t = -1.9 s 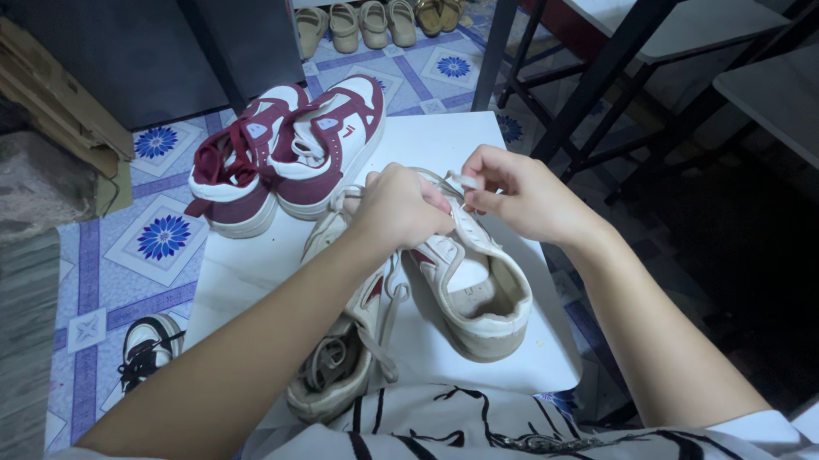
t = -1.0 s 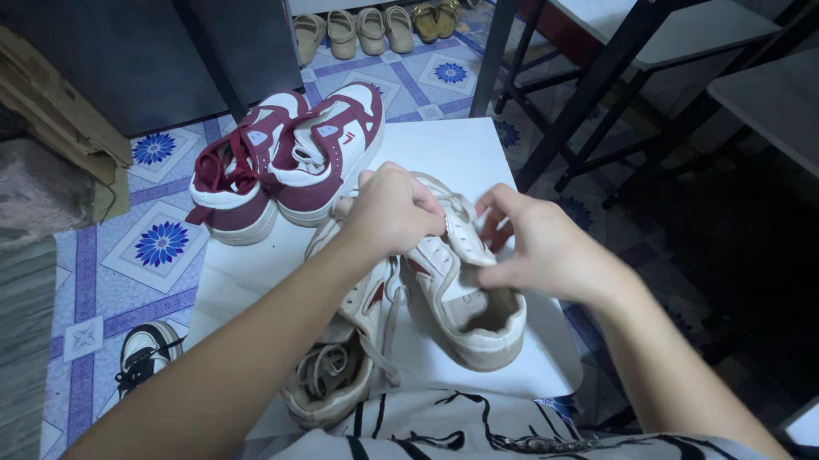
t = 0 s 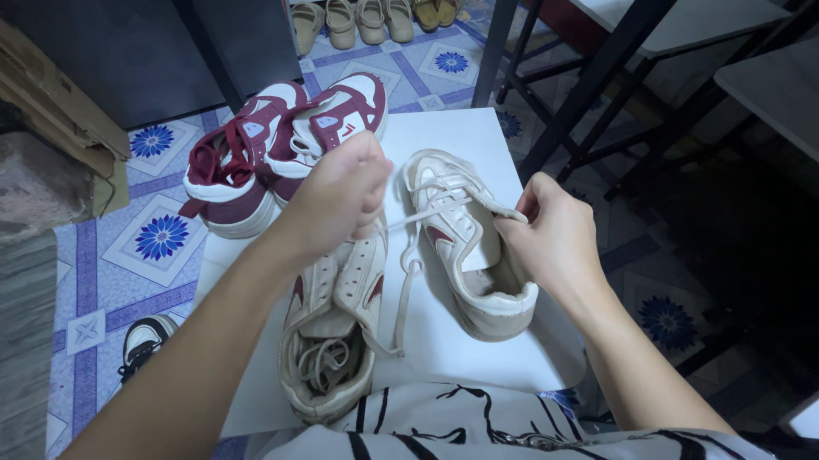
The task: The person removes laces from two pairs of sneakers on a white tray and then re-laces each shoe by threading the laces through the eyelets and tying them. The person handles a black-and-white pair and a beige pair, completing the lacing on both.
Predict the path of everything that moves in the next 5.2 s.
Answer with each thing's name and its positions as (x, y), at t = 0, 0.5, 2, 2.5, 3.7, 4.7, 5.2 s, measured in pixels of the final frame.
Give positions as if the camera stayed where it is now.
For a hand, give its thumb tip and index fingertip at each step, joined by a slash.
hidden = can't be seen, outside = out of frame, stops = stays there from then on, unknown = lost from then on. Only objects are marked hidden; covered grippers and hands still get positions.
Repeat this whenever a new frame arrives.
off-white shoelace: (415, 221) (416, 198) (408, 237) (410, 223) (425, 200) (423, 225) (439, 196)
left hand: (390, 161)/(379, 175) (374, 192)/(367, 212) (392, 196)/(403, 220) (384, 180)/(400, 201) (441, 182)/(459, 192) (389, 239)/(378, 258) (456, 154)/(454, 145)
right hand: (503, 218)/(525, 219) (503, 219)/(525, 219) (506, 213)/(524, 204) (450, 220)/(448, 197) (458, 169)/(455, 143) (443, 186)/(442, 173) (462, 143)/(464, 130)

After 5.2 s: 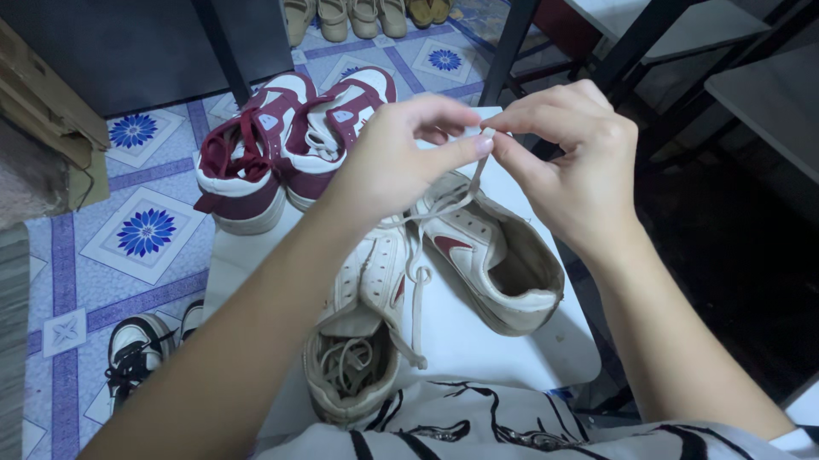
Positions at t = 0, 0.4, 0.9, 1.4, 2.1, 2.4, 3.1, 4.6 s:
off-white shoelace: (467, 189) (484, 164) (457, 180) (448, 181) (449, 184) (456, 184) (453, 187) (465, 199)
left hand: (487, 148)/(482, 139) (478, 175)/(484, 181) (474, 162)/(477, 168) (456, 166)/(462, 169) (453, 184)/(455, 178) (453, 211)/(452, 203) (447, 221)/(463, 187) (448, 225)/(451, 195)
right hand: (494, 136)/(498, 123) (532, 104)/(532, 100) (486, 149)/(486, 130) (494, 171)/(489, 127) (490, 171)/(500, 134) (492, 226)/(473, 208) (471, 217)/(465, 210) (503, 192)/(496, 202)

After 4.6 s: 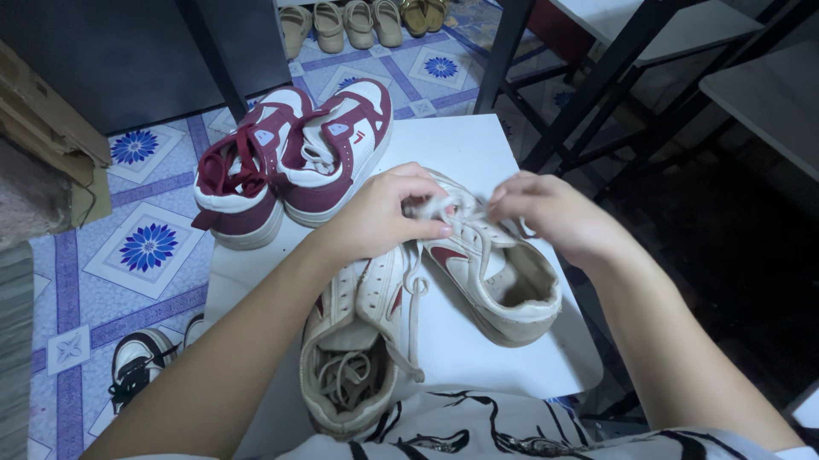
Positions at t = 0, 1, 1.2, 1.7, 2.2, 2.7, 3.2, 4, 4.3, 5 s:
beige sneaker with red logo: (484, 264) (488, 265) (490, 265) (487, 261) (482, 264) (481, 262) (470, 265) (456, 267) stops
off-white shoelace: (461, 211) (464, 218) (469, 215) (460, 215) (460, 220) (457, 217) (438, 220) (432, 199) (433, 186) (440, 200)
left hand: (444, 238)/(447, 207) (453, 226)/(452, 214) (456, 232)/(452, 216) (451, 231)/(447, 212) (431, 220)/(436, 207) (425, 208)/(424, 205) (419, 211)/(419, 203) (431, 20)/(427, 28) outside/(444, 13) (487, 37)/(505, 6)
right hand: (498, 204)/(492, 213) (486, 228)/(485, 221) (498, 209)/(496, 213) (501, 218)/(495, 216) (493, 250)/(485, 220) (493, 248)/(486, 222) (478, 253)/(474, 222) (503, 224)/(503, 237) (399, 281)/(411, 275) (359, 369)/(361, 357)

